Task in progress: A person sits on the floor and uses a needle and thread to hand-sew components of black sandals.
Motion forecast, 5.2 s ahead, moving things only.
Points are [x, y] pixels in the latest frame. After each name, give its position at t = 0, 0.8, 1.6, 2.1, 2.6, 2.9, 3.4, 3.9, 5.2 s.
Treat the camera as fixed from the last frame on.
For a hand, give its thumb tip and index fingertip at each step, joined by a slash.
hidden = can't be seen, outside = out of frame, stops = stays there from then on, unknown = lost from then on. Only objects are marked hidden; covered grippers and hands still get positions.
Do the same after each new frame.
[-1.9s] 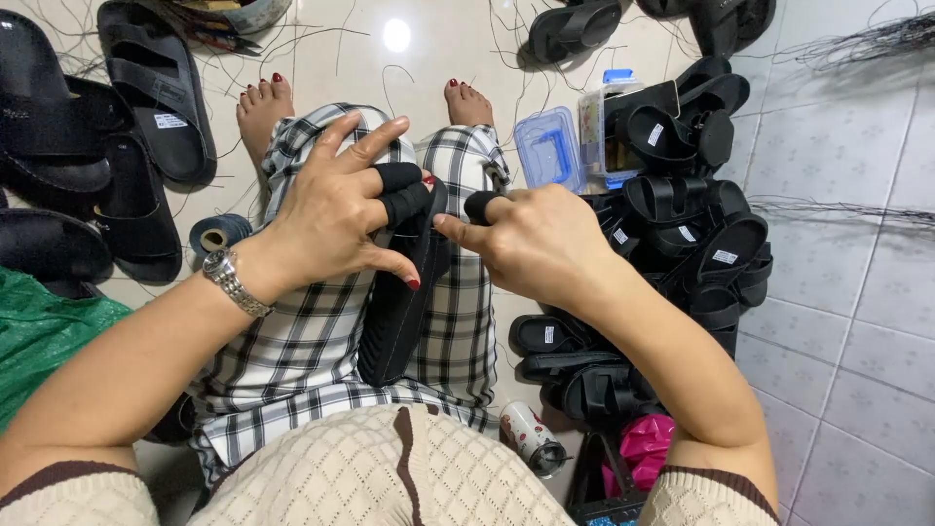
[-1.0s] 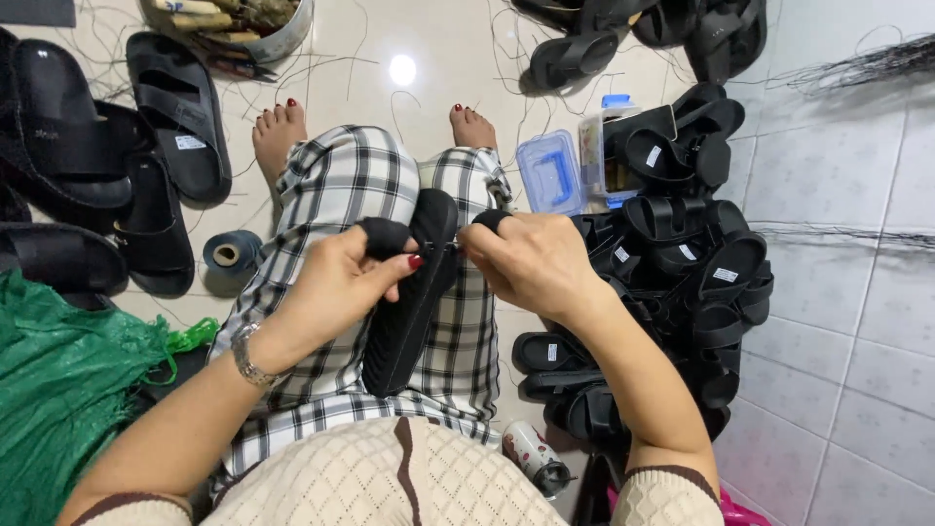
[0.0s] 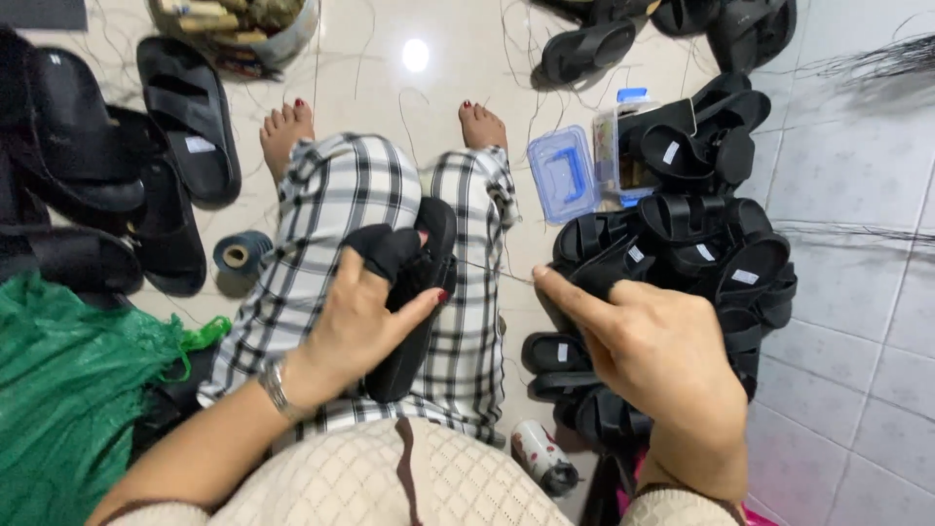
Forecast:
wooden-handled sewing awl: [479, 269] [508, 290] [667, 278] [549, 223] [523, 204] [491, 279] [477, 274] [465, 271] [513, 291]
length of dark sewing thread: [497, 272] [418, 260] [451, 257] [459, 263] [445, 266] [347, 260] hidden hidden [426, 256]
left hand: [434, 302]/[405, 243] [395, 284]/[388, 245] [198, 237]/[168, 236] [401, 299]/[388, 264] [374, 354]/[333, 383] [190, 228]/[135, 229] [416, 312]/[426, 206] [419, 308]/[372, 250] [418, 314]/[399, 246]
right hand: [581, 316]/[541, 272] [503, 302]/[491, 282] [666, 256]/[664, 218] [535, 214]/[517, 226] [487, 184]/[484, 202] [488, 290]/[467, 256] [484, 291]/[451, 257] [479, 285]/[441, 251] [479, 293]/[485, 264]

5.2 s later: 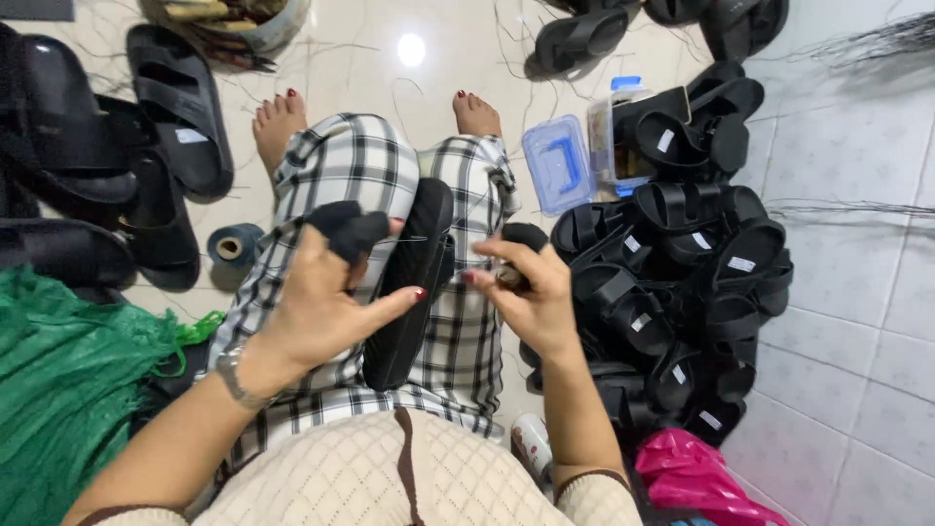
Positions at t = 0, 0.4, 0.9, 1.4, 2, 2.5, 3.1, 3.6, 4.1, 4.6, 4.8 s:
wooden-handled sewing awl: [505, 273] [499, 301] [470, 256] [482, 263] [496, 271] [494, 268] [495, 327] hidden hidden hidden hidden
red thread snips: hidden hidden hidden hidden hidden hidden [474, 269] [492, 259] [505, 248] [445, 238] [445, 237]
length of dark sewing thread: [418, 238] [420, 244] [405, 245] [448, 249] [444, 264] [438, 272] hidden hidden [436, 252] [442, 257] [443, 256]
left hand: [410, 296]/[390, 227] [406, 286]/[402, 232] [388, 269]/[377, 230] [259, 204]/[224, 173] [405, 287]/[345, 296] [359, 311]/[320, 337] [316, 209]/[297, 169] [456, 262]/[421, 238] [469, 304]/[459, 335] [504, 327]/[472, 331] [508, 327]/[494, 327]
right hand: [471, 276]/[477, 246] [478, 316]/[479, 314] [484, 248]/[458, 203] [541, 267]/[534, 236] [469, 269]/[464, 277] [459, 265]/[461, 258] [503, 319]/[499, 318] [487, 257]/[485, 263] [495, 252]/[492, 222] [449, 246]/[443, 224] [445, 248]/[445, 224]

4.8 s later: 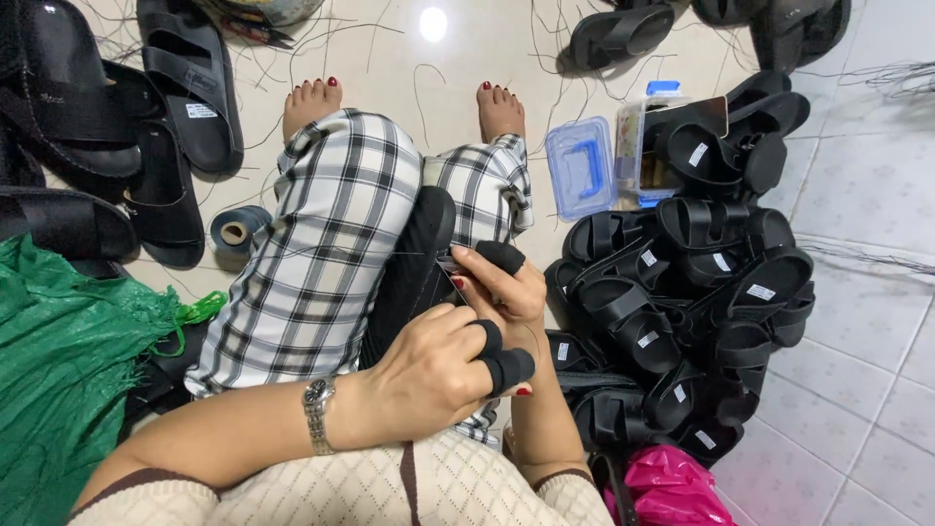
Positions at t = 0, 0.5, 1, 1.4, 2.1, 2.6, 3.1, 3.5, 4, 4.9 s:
black slide sandal with stitched sole: [411, 272] [411, 272] [411, 272] [411, 272] [411, 272] [410, 266] [299, 315] [244, 305] [401, 280] [407, 206]
wooden-handled sewing awl: hidden hidden [525, 349] [525, 349] [525, 349] [525, 349] [516, 343] [511, 342] [531, 338] [490, 335]
red thread snips: [457, 269] [449, 260] [523, 272] [428, 262] [507, 277] [529, 282] [525, 210] stops
length of dark sewing thread: [453, 285] [454, 287] [414, 246] [398, 260] hidden hidden hidden hidden hidden hidden
left hand: [515, 370]/[501, 368] [493, 372]/[485, 377] [395, 276]/[356, 284] [382, 260]/[390, 231] [369, 262]/[368, 242] [414, 390]/[371, 312] [208, 341]/[258, 268] [85, 270]/[159, 284] [396, 348]/[368, 311] [374, 278]/[362, 280]
right hand: [457, 274]/[459, 249] [453, 254]/[450, 241] [514, 277]/[521, 238] [445, 265]/[450, 264] [455, 251]/[453, 269] [520, 283]/[528, 268] [499, 346]/[512, 334] [507, 341]/[507, 327] [526, 338]/[535, 318] [456, 315]/[469, 274]

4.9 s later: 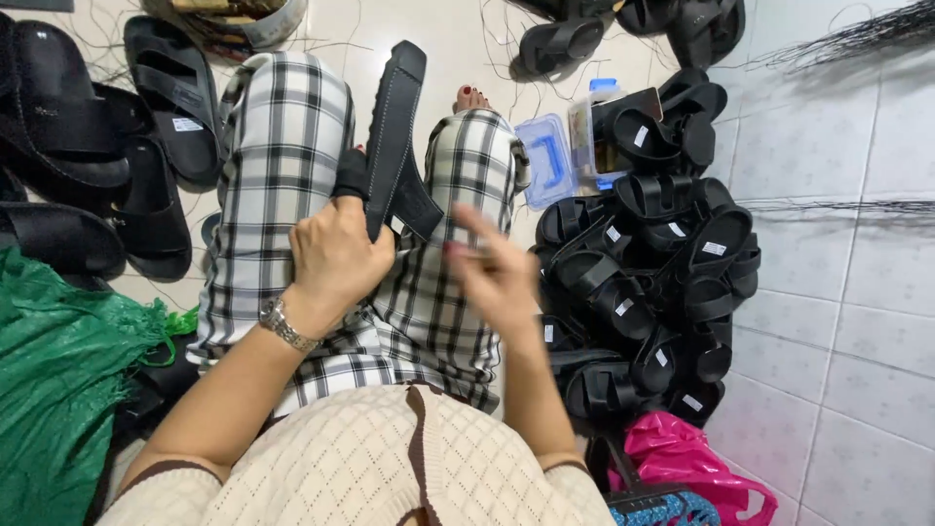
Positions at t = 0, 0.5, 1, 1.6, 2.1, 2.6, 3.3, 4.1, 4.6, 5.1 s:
black slide sandal with stitched sole: [394, 158] [398, 152] [399, 172] [402, 177] [403, 171] stops
wooden-handled sewing awl: [479, 268] [420, 198] [440, 194] [444, 281] [438, 282] [416, 263] [419, 259] [446, 276] [408, 264] [482, 282]
length of dark sewing thread: hidden hidden hidden hidden hidden hidden hidden [364, 283] [384, 277] [388, 284]
left hand: [369, 226]/[359, 228] [410, 206]/[382, 224] [403, 256]/[393, 224] [379, 321]/[382, 214] [404, 297]/[356, 270] [401, 296]/[360, 268] [397, 326]/[363, 282] [304, 313]/[310, 248] [347, 308]/[359, 287] [361, 307]/[368, 288]
right hand: [447, 249]/[456, 207] [391, 203]/[397, 163] [420, 220]/[425, 171] [447, 307]/[420, 282] [457, 317]/[420, 279] [456, 290]/[412, 275] [422, 294]/[409, 266] [393, 277]/[384, 280] [429, 291]/[413, 272] [490, 320]/[458, 292]

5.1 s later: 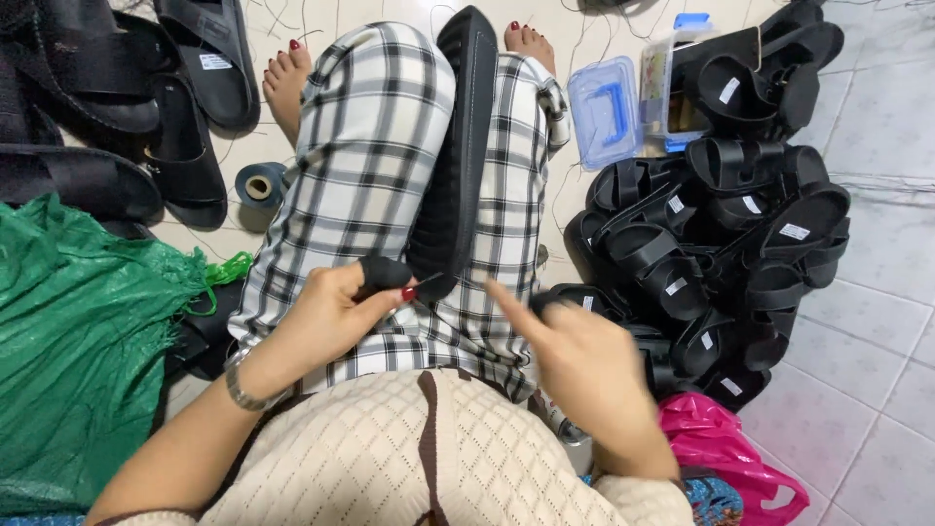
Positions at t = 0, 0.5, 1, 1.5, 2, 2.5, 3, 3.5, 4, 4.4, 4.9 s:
wooden-handled sewing awl: [543, 305] [617, 326] [609, 301] [767, 351] [646, 320] [504, 284] [508, 288] [483, 274] [476, 276] [463, 277] [542, 331]
length of dark sewing thread: [430, 279] [498, 328] [495, 322] [631, 298] [532, 286] [422, 272] [429, 271] [436, 270] [443, 269] [439, 274] [426, 277]
left hand: [400, 302]/[408, 281] [464, 299]/[416, 288] [468, 313]/[414, 271] [260, 217]/[255, 168] [216, 275]/[161, 188] [431, 310]/[444, 185] [447, 301]/[450, 204] [438, 294]/[441, 206] [417, 337]/[416, 314] [423, 303]/[425, 279] [445, 310]/[420, 245]
right hand: [539, 328]/[506, 296] [565, 323]/[558, 321] [574, 312]/[575, 308] [852, 354]/[859, 351] [528, 301]/[522, 255] [502, 302]/[467, 271] [514, 313]/[476, 270] [487, 290]/[463, 263] [487, 288]/[486, 281] [480, 289]/[472, 276] [510, 344]/[510, 298]

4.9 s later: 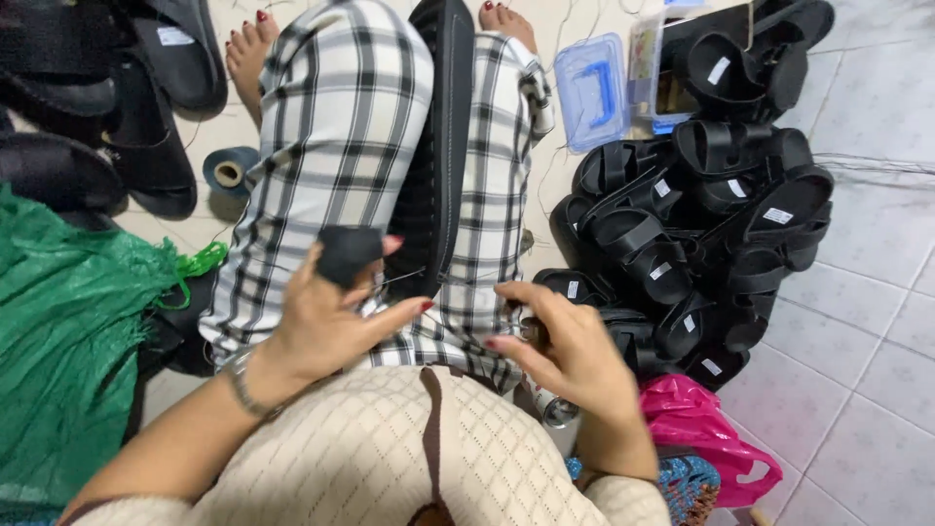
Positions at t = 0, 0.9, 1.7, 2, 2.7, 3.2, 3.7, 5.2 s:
wooden-handled sewing awl: [529, 329] hidden [507, 275] [516, 261] [505, 268] [497, 272] [496, 281] [548, 328]
length of dark sewing thread: [408, 275] [448, 274] [439, 281] [439, 278] [351, 271] [410, 274] hidden [407, 268]
left hand: [428, 308]/[400, 242] [297, 251]/[299, 236] [412, 296]/[398, 241] [404, 318]/[354, 336] [165, 209]/[104, 229] [415, 317]/[427, 179] [433, 302]/[432, 195] [417, 305]/[384, 239]
right hand: [496, 342]/[495, 296] [741, 331]/[698, 304] [483, 271]/[474, 281] [487, 251]/[478, 259] [538, 289]/[513, 254] [489, 291]/[456, 263] [505, 302]/[458, 262] [526, 338]/[516, 288]

